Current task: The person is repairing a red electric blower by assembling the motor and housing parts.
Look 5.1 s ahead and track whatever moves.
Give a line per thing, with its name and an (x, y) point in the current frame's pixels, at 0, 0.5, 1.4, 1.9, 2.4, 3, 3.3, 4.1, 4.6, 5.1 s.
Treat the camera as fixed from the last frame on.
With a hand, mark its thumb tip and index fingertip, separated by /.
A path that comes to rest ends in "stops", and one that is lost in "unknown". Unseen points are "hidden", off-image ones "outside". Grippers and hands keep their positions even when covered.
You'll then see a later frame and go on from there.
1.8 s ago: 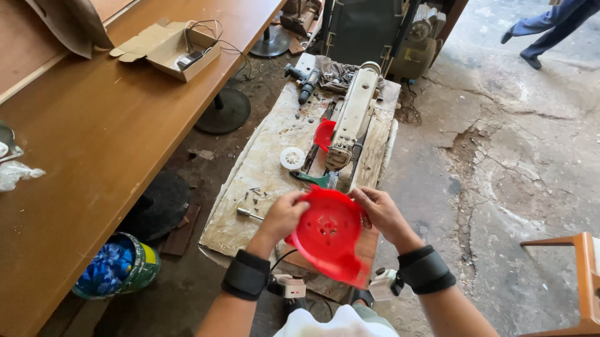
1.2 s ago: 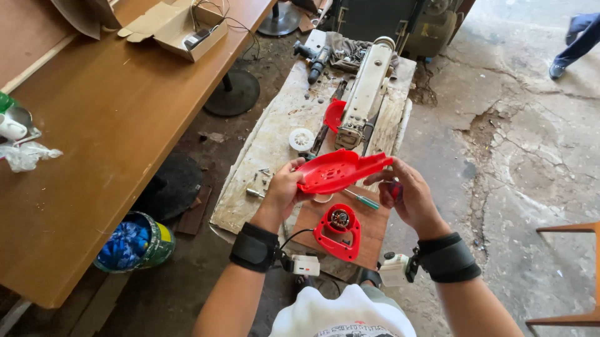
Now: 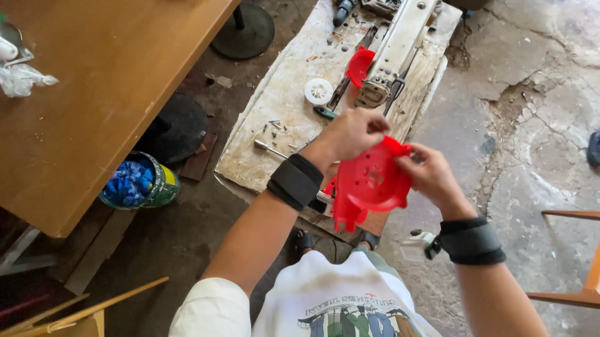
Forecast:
red round blower housing half with vent holes: (372, 180) (373, 152) (390, 158) (369, 171) (339, 172) (329, 164) (330, 158) (331, 168) (332, 167) (338, 166)
small red-handled screwdriver: hidden (418, 162) (433, 167) (405, 146) (375, 141) (356, 140) (355, 134) (353, 145) hidden hidden
left hand: (375, 134)/(383, 126) (350, 150)/(344, 137) (361, 148)/(360, 147) (349, 164)/(344, 160) (312, 172)/(310, 171) (309, 167)/(305, 168) (313, 157)/(316, 162) (315, 174)/(303, 170) (315, 178)/(306, 179) (334, 177)/(319, 147)
right hand: (397, 159)/(395, 153) (408, 150)/(403, 157) (430, 139)/(418, 156) (392, 150)/(383, 145) (363, 141)/(360, 148) (347, 151)/(343, 146) (346, 145)/(341, 143) (348, 157)/(347, 150) (348, 156)/(344, 145) (357, 150)/(355, 150)

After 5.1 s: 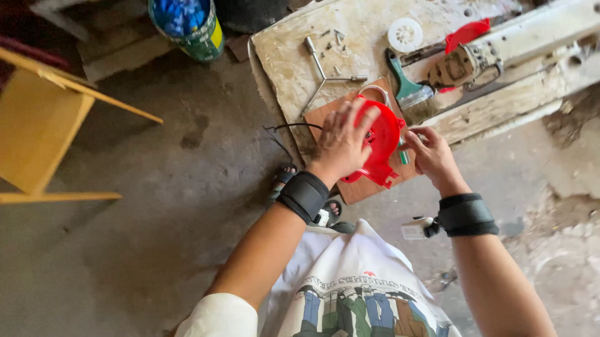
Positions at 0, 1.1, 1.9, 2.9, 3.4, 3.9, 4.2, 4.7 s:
red round blower housing half with vent holes: (377, 139) (399, 121) (410, 122) (395, 114) (388, 122) (385, 128) (395, 134) (386, 131)
red blower motor body with handle: (353, 174) (382, 147) (404, 153) (397, 142) (394, 145) stops
left hand: (365, 147)/(367, 107) (357, 143)/(402, 118) (364, 146)/(405, 119) (373, 149)/(411, 121) (372, 154)/(409, 130) (364, 156)/(400, 137) (396, 171)/(423, 133) (390, 156)/(409, 127)
right hand: (408, 134)/(407, 134) (378, 157)/(379, 154) (379, 166)/(391, 165) (381, 157)/(389, 153) (380, 160)/(391, 155) (380, 166)/(390, 155) (386, 167)/(390, 156) (383, 170)/(393, 161)

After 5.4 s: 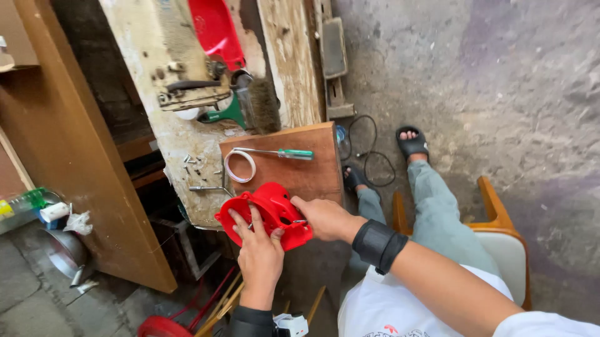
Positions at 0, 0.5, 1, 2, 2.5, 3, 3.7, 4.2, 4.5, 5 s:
red round blower housing half with vent holes: (255, 222) (246, 250) (241, 293) (228, 294) (228, 294) (228, 294) (273, 278) (277, 257) (270, 258) (267, 273)
red blower motor body with handle: (278, 206) (303, 258) (303, 258) (303, 258) (303, 258) (303, 258) (303, 258) (303, 258) hidden hidden
small red-handled screwdriver: (300, 222) (308, 210) (320, 220) (338, 222) (319, 204) (274, 241) (270, 232) (269, 210) (269, 224) (269, 249)
small metal screw: hidden hidden hidden hidden (247, 237) (233, 271) hidden hidden hidden hidden
left hand: (281, 227)/(249, 201) (289, 237)/(257, 208) (250, 268)/(247, 255) (254, 188)/(255, 184) (247, 238)/(248, 232) (227, 271)/(230, 265) (268, 246)/(257, 236) (278, 230)/(275, 220) (276, 230)/(272, 216) (278, 223)/(277, 212)
right hand: (300, 231)/(295, 204) (296, 219)/(300, 202) (311, 232)/(320, 213) (324, 227)/(335, 209) (310, 214)/(318, 196) (271, 245)/(265, 229) (267, 237)/(272, 228) (271, 219)/(273, 208) (272, 223)/(274, 206) (269, 255)/(263, 239)

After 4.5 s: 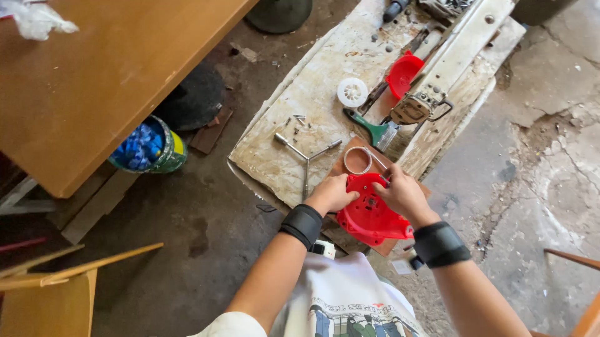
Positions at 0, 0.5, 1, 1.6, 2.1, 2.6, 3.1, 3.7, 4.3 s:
small red-handled screwdriver: (373, 188) (380, 202) (372, 199) hidden hidden hidden hidden hidden (386, 179)
right hand: (374, 189)/(386, 181) (376, 205)/(379, 192) (369, 200)/(371, 191) (359, 189)/(372, 184) (361, 194)/(372, 179) (363, 192)/(373, 188) (355, 191)/(371, 189) (357, 187)/(368, 183) (378, 182)/(388, 175)

